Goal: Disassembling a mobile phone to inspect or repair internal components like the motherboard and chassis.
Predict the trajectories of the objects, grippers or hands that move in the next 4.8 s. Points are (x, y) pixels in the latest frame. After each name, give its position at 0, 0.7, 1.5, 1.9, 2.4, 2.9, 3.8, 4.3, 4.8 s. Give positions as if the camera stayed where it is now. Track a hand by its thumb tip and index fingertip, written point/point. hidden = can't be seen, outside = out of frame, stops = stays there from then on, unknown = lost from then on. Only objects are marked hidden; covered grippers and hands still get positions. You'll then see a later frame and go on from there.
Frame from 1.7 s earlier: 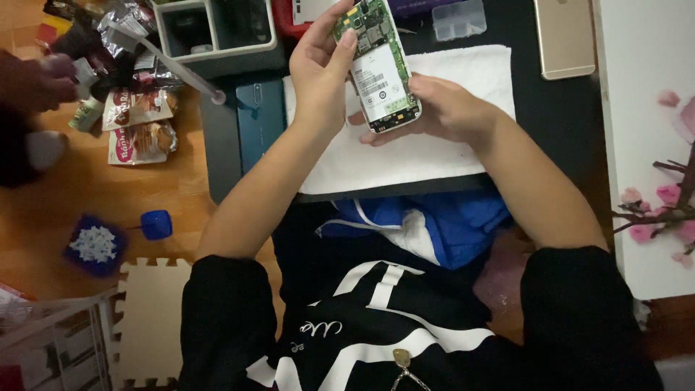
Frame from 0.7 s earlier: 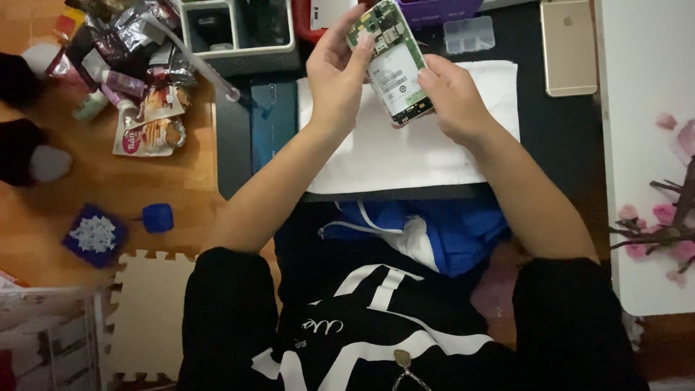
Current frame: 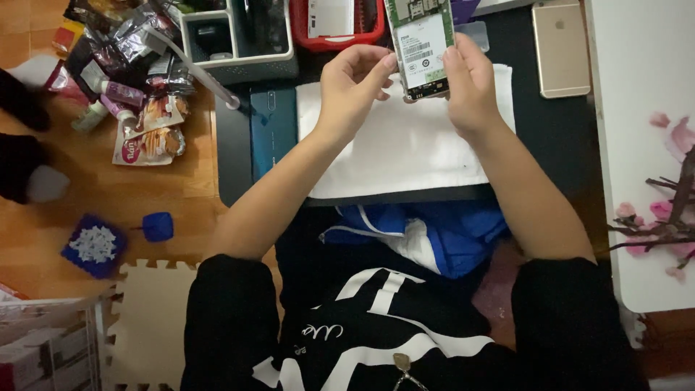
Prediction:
opened phone with exposed circuit board: (419, 35) (420, 38) (412, 42) (415, 40) (419, 36) (421, 36) (437, 26) (445, 26) (436, 28)
left hand: (391, 57)/(391, 57) (393, 59)/(388, 56) (388, 59)/(385, 70) (393, 60)/(388, 70) (400, 63)/(392, 67) (404, 66)/(392, 59) (420, 87)/(417, 47) (392, 63)/(400, 47) (401, 72)/(408, 46)
right hand: (446, 48)/(425, 39) (442, 51)/(423, 35) (434, 62)/(416, 46) (438, 58)/(419, 41) (440, 58)/(424, 38) (442, 57)/(429, 35) (463, 45)/(445, 23) (468, 41)/(452, 21) (455, 47)/(447, 22)

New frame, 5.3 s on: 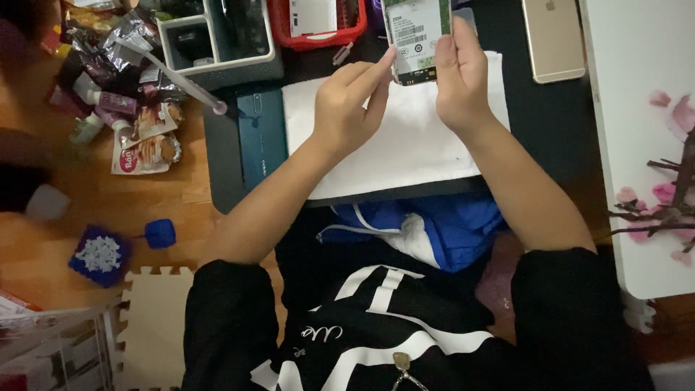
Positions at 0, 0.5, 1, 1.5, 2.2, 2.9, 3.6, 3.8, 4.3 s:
opened phone with exposed circuit board: (418, 22) (423, 21) (417, 25) (412, 29) (420, 29) (429, 24) (439, 22) (443, 20) (444, 16)
left hand: (382, 73)/(392, 50) (379, 70)/(384, 38) (375, 76)/(380, 36) (383, 85)/(383, 44) (401, 87)/(388, 36) (422, 120)/(398, 36) (407, 102)/(415, 51) (404, 92)/(418, 57) (406, 95)/(419, 63)
right hand: (439, 40)/(425, 15) (446, 38)/(431, 10) (439, 41)/(427, 15) (431, 51)/(426, 22) (436, 51)/(428, 23) (446, 46)/(444, 14) (461, 34)/(455, 4) (465, 31)/(458, 1) (467, 25)/outside

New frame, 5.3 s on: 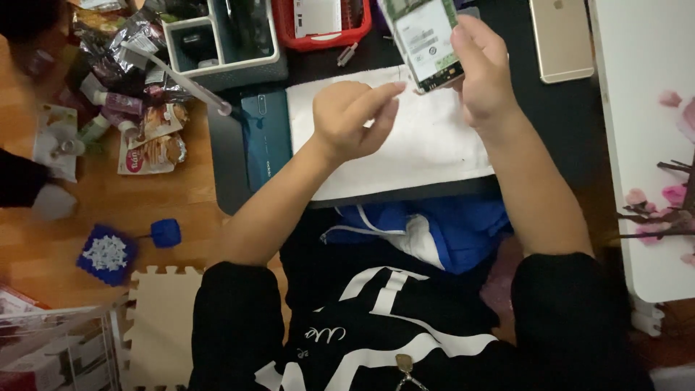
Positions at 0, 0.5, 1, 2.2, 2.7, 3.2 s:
opened phone with exposed circuit board: (422, 32) (400, 121) (403, 112) stops
clear plastic compartment box: (468, 14) (468, 14) (468, 14) (446, 20) (418, 43) (400, 60)
left hand: (389, 98)/(400, 86) (311, 52)/(332, 51) (377, 81)/(393, 62) (390, 74)/(396, 53) (395, 73)/(381, 19) (403, 73)/(399, 50)
right hand: (456, 32)/(438, 20) (414, 99)/(422, 117) (490, 6)/(472, 17) (437, 43)/outside (412, 62)/(431, 14) (401, 75)/(417, 35)

